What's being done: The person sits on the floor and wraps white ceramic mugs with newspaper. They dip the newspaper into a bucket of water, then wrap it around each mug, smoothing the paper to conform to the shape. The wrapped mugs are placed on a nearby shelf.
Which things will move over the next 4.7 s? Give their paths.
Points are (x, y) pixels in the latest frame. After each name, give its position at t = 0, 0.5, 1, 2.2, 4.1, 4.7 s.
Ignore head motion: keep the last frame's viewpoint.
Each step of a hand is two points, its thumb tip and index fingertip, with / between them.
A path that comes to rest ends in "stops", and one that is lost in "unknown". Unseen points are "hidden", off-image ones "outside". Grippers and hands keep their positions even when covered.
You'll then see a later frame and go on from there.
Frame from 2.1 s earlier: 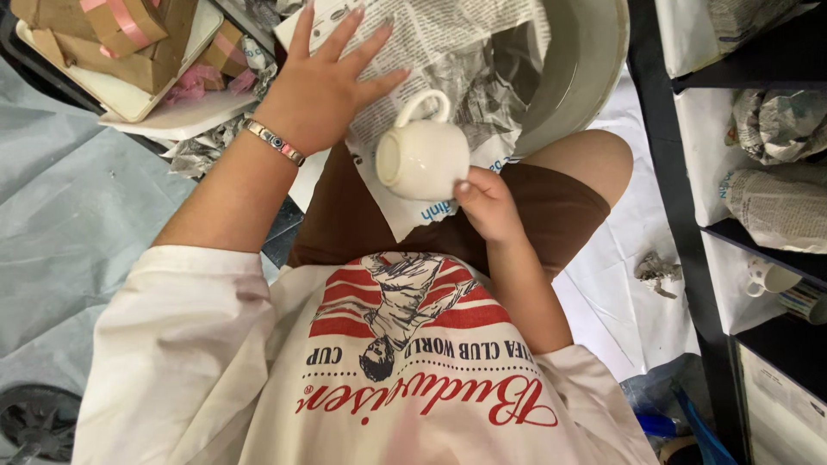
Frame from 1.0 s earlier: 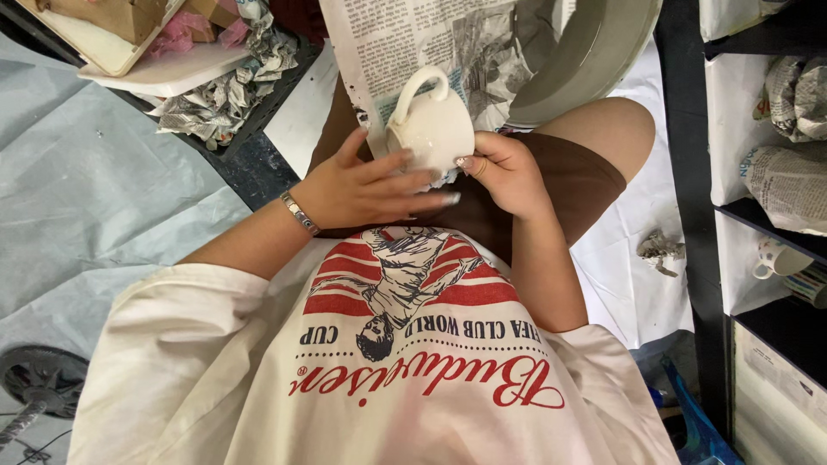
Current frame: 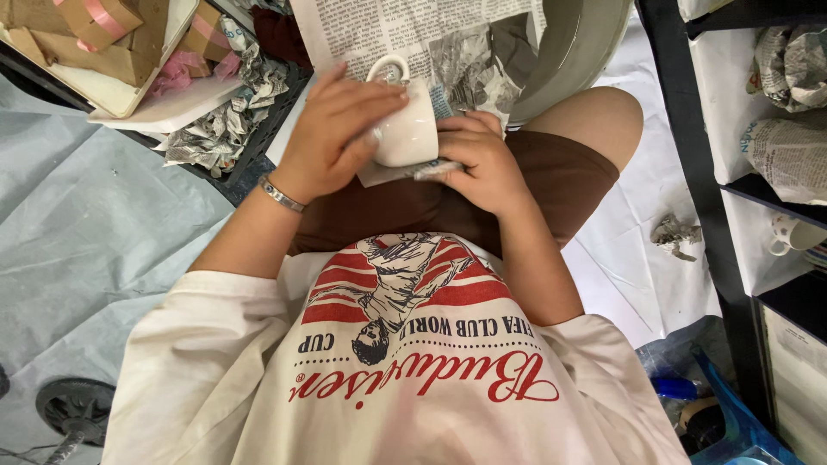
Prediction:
plain white ceramic mug: (404, 125) (435, 119) (460, 82) (416, 124) (405, 150) (430, 164)
newspaper sheet with blue headline: (426, 45) (419, 47) (377, 87) (398, 73) (396, 88) (405, 114)
left hand: (379, 141)/(399, 96) (352, 169)/(378, 98) (419, 181)/(409, 169) (379, 177)/(405, 160) unknown
right hand: (431, 173)/(427, 151) (452, 156)/(446, 150) (472, 134)/(461, 123) (432, 173)/(425, 161) (446, 183)/(444, 177) (441, 180)/(442, 168)

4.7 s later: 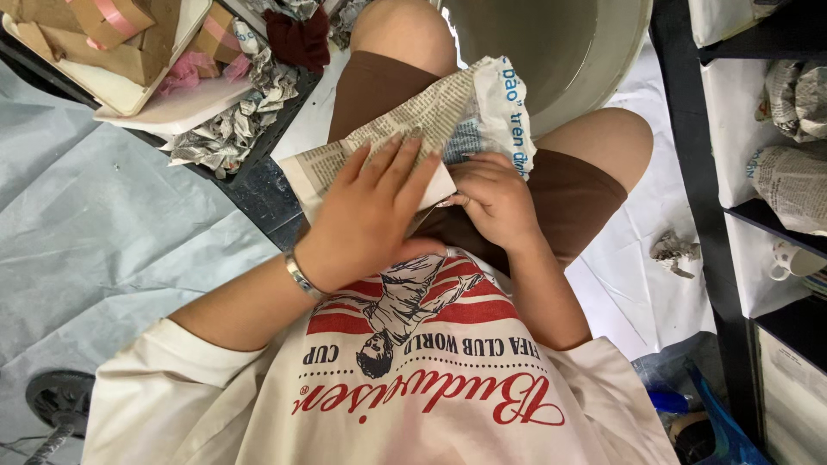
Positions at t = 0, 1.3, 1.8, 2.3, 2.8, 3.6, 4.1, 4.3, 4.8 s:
plain white ceramic mug: (437, 185) (510, 152) outside outside outside outside stops
newspaper sheet with blue headline: (413, 132) (426, 141) (451, 166) (453, 173) (437, 174) (427, 158) (353, 133) (341, 119) (340, 114)
small floral teacup: (797, 261) (797, 261) (797, 261) (797, 261) (797, 261) (797, 261) (703, 294) (711, 291) (719, 281)
left hand: (436, 240)/(430, 152) (408, 208)/(404, 116) (393, 177)/(403, 116) (384, 190)/(401, 127) (370, 181)/(390, 116) (376, 121)/(410, 79) (313, 54)/(313, 7) (313, 27)/outside (296, 40)/(285, 43)
right hand: (447, 197)/(448, 184) (494, 199)/(500, 186) outside outside outside (660, 284)/(702, 295) (655, 260)/(657, 270) (668, 258)/(665, 268) (664, 259)/(662, 266)

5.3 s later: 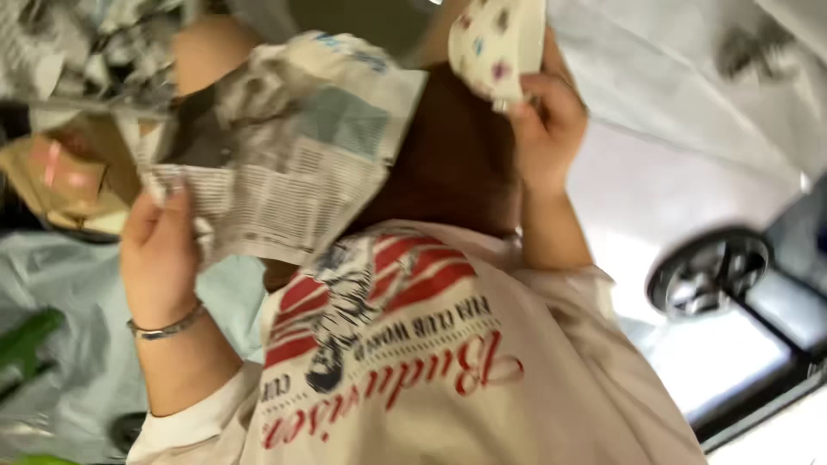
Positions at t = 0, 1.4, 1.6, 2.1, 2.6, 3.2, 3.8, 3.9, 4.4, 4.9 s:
newspaper sheet with blue headline: (291, 149) (283, 196) (311, 189) (267, 187) (238, 172) (223, 182) (219, 164) (222, 165) (225, 164) (242, 167)
small floral teacup: (498, 45) (221, 244) (217, 244) (231, 258) (283, 222) (768, 54) (781, 30) (783, 25) (795, 3) (795, 3)
round cream ceramic jar: outside outside outside outside outside outside outside outside outside (642, 41)
left hand: (181, 196)/(194, 201) (300, 262)/(218, 200) (297, 261)/(217, 199) (300, 276)/(226, 204) (301, 252)/(239, 178) (305, 234)/(275, 190) (304, 220)/(277, 180) (305, 218)/(277, 179) (308, 218)/(283, 179) (320, 214)/(300, 180)
right hand: (512, 102)/(518, 96) (360, 195)/(373, 166) (370, 208)/(367, 201) (343, 211)/(340, 194) (341, 240)/(335, 218) (728, 70)/(752, 74) (739, 59)/(772, 57) (726, 57)/(787, 42) outside unknown

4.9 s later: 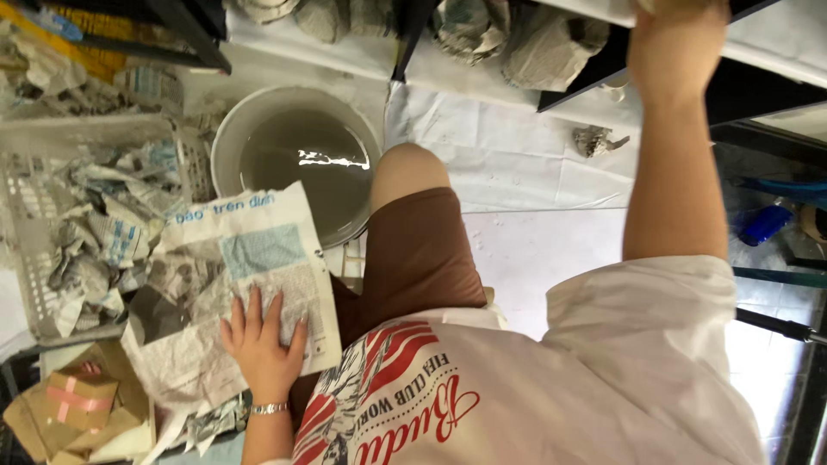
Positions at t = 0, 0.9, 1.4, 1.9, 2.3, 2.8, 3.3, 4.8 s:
newspaper sheet with blue headline: (226, 297) (210, 290) (281, 282) (283, 268) (250, 308) (282, 331) (282, 337) (245, 335)
round cream ceramic jar: (496, 138) (246, 304) (229, 314) (236, 308) (236, 318) (243, 306) (245, 307) (239, 323)
left hand: (301, 321)/(279, 295) (256, 321)/(200, 306) (214, 325)/(187, 309) (220, 316)/(196, 301) (226, 316)/(201, 302) (229, 313)/(202, 298) (229, 314)/(207, 290) (201, 294)/(207, 296)

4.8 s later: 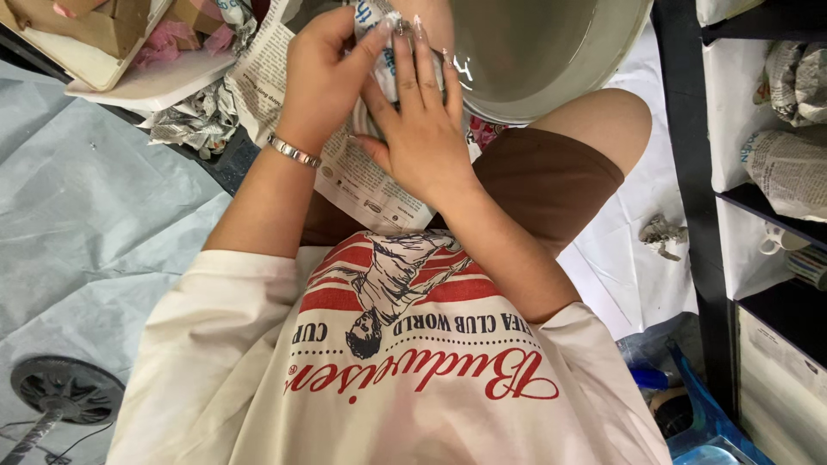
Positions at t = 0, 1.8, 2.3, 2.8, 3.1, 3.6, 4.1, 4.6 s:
newspaper sheet with blue headline: (362, 116) (390, 111) (375, 93) (373, 72) (371, 74) (368, 71) (368, 76) (365, 84)
round cream ceramic jar: (381, 103) (388, 117) (369, 96) (367, 92) (365, 88) (357, 81) (353, 81) (351, 71)
left hand: (378, 29)/(370, 35) (408, 75)/(376, 22) (437, 191)/(422, 129) (406, 171)/(402, 132) (394, 167)/(403, 143) (399, 175)/(394, 133) (386, 145)/(384, 130) (382, 124)/(386, 100)
right hand: (359, 143)/(364, 73) (456, 153)/(446, 139) (449, 145)/(442, 132) (429, 143)/(435, 132) (439, 166)/(443, 126) (447, 149)/(434, 132) (429, 124)/(453, 77) (435, 90)/(439, 79)

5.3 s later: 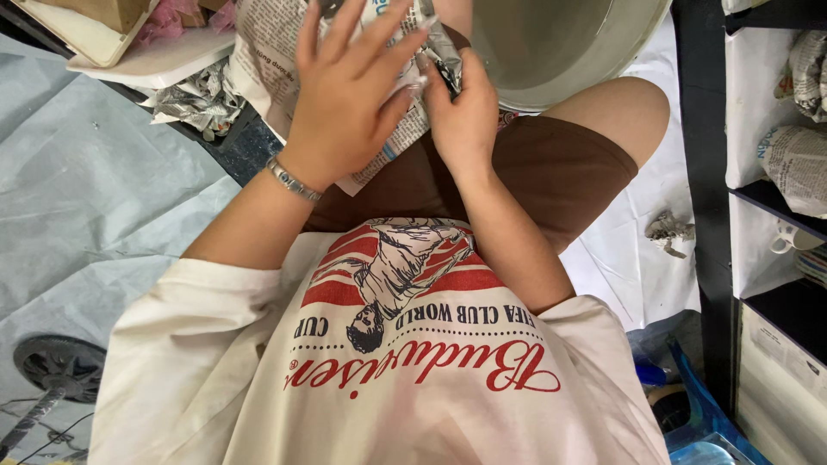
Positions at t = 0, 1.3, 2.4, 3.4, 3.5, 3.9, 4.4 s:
newspaper sheet with blue headline: (355, 78) (358, 49) (434, 67) (416, 58) (414, 51) (420, 53) (420, 57)
round cream ceramic jar: hidden (372, 45) (431, 49) (400, 51) (393, 51) (404, 50) (402, 48)
left hand: (411, 98)/(417, 37) (414, 132)/(428, 45) (383, 122)/(381, 54) (416, 142)/(424, 86) stops
right hand: (427, 64)/(446, 54) (423, 72)/(443, 47) (451, 96)/(445, 91) (458, 83)/(469, 51) (477, 66)/(471, 38) (481, 22)/(473, 7) (502, 30)/(483, 30)

